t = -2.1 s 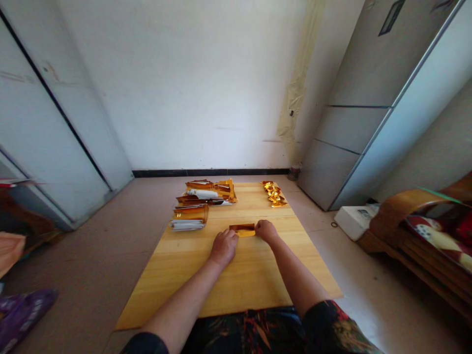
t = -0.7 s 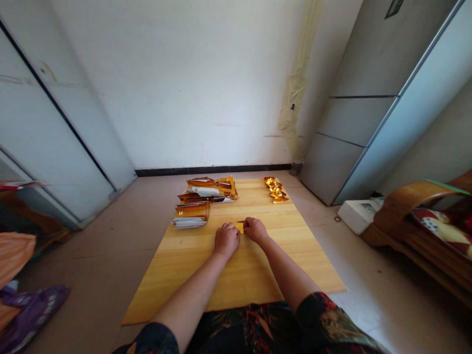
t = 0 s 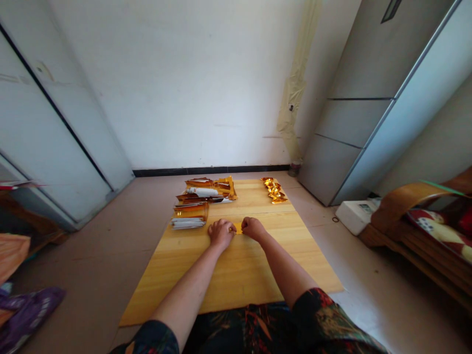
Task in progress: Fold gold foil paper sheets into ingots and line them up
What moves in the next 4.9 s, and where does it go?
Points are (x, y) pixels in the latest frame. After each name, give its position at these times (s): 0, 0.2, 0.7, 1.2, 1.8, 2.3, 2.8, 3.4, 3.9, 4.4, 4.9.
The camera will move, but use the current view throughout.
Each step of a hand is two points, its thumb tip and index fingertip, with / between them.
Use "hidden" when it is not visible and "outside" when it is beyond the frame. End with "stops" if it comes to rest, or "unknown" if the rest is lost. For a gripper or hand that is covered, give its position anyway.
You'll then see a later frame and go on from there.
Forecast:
left hand: (233, 232)/(235, 231) (230, 233)/(234, 232) (229, 234)/(233, 230) (228, 234)/(232, 229) (229, 234)/(232, 232) (230, 231)/(231, 232) (227, 233)/(233, 235) (226, 239)/(232, 238) stops
right hand: (245, 230)/(242, 229) (246, 230)/(242, 229) (237, 231)/(241, 226) (253, 227)/(251, 221) (250, 224)/(249, 224) (252, 235)/(251, 233) (251, 232)/(250, 230) (254, 229)/(252, 222) (253, 238)/(249, 236) (247, 240)/(243, 242) (248, 235)/(245, 233)

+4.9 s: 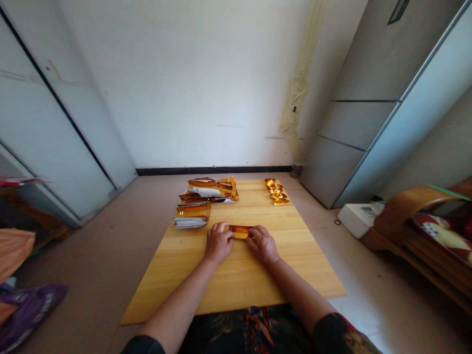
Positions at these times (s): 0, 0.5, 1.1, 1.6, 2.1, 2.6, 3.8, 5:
left hand: (230, 238)/(233, 238) (232, 239)/(233, 240) (227, 236)/(228, 230) (226, 239)/(232, 237) (224, 244)/(233, 242) (222, 245)/(232, 243) (235, 247)/(241, 248) (234, 247)/(243, 244)
right hand: (250, 236)/(247, 233) (256, 234)/(251, 232) (253, 235)/(250, 236) (254, 236)/(249, 237) (251, 239)/(251, 242) (252, 246)/(252, 249) (243, 246)/(241, 246) (246, 230)/(248, 222)

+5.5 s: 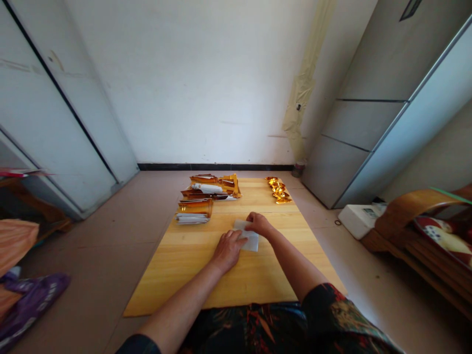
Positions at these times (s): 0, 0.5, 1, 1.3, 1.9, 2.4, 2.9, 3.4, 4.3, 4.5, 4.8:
left hand: (239, 244)/(248, 239) (240, 244)/(249, 240) (238, 244)/(245, 242) (234, 244)/(244, 237) (235, 246)/(242, 241) (239, 244)/(247, 239) (240, 245)/(250, 245) (240, 248)/(248, 244) (248, 253)/(251, 248) stops
right hand: (247, 229)/(247, 223) (251, 230)/(247, 228) (246, 237)/(244, 235) (246, 237)/(244, 237) (258, 243)/(253, 243) (258, 242)/(252, 242) (258, 243)/(253, 243) (256, 243)/(255, 245) (253, 255)/(253, 245) (253, 251)/(254, 245) (254, 248)/(254, 244)

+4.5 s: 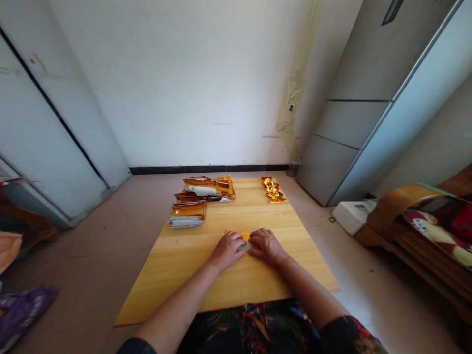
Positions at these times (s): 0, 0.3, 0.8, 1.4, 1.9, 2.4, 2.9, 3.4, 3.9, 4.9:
right hand: (249, 251)/(249, 245) (249, 248)/(249, 244) (249, 252)/(248, 243) (249, 245)/(249, 242) (251, 243)/(249, 243) (250, 239)/(250, 241) (251, 239)/(250, 240) (250, 239)/(250, 241) (256, 238)/(250, 241) (254, 242)/(251, 243)

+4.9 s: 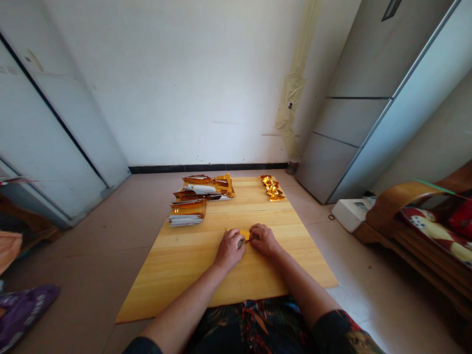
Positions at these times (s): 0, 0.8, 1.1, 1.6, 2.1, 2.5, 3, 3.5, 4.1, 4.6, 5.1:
right hand: (253, 240)/(250, 241) (252, 241)/(249, 242) (251, 240)/(249, 242) (251, 239)/(249, 241) (250, 240)/(250, 242) (250, 240)/(249, 242) (251, 240)/(250, 241) (254, 238)/(249, 240) (254, 237)/(247, 237) (244, 245)/(239, 247) (242, 248)/(239, 246)

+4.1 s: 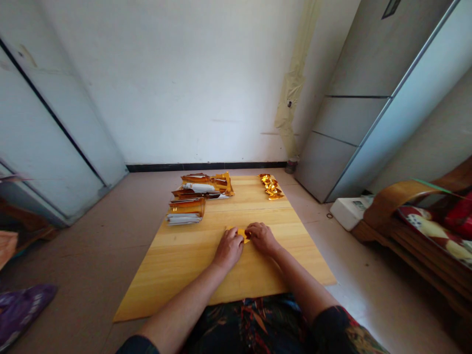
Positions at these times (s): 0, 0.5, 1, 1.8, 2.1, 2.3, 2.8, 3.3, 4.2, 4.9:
left hand: (242, 242)/(245, 244) (233, 238)/(237, 238) (232, 243)/(236, 243) (226, 243)/(235, 242) (233, 246)/(237, 240) (234, 245)/(237, 241) (235, 243)/(237, 243) (234, 243)/(236, 240) (235, 238)/(236, 242) (231, 241)/(235, 243)
right hand: (253, 235)/(245, 236) (243, 244)/(238, 246) (241, 246)/(238, 244) (241, 244)/(236, 244) (241, 245)/(237, 243) (241, 246)/(238, 242) (241, 246)/(239, 245) (239, 242)/(242, 243) (243, 239)/(241, 237) (240, 234)/(241, 237)

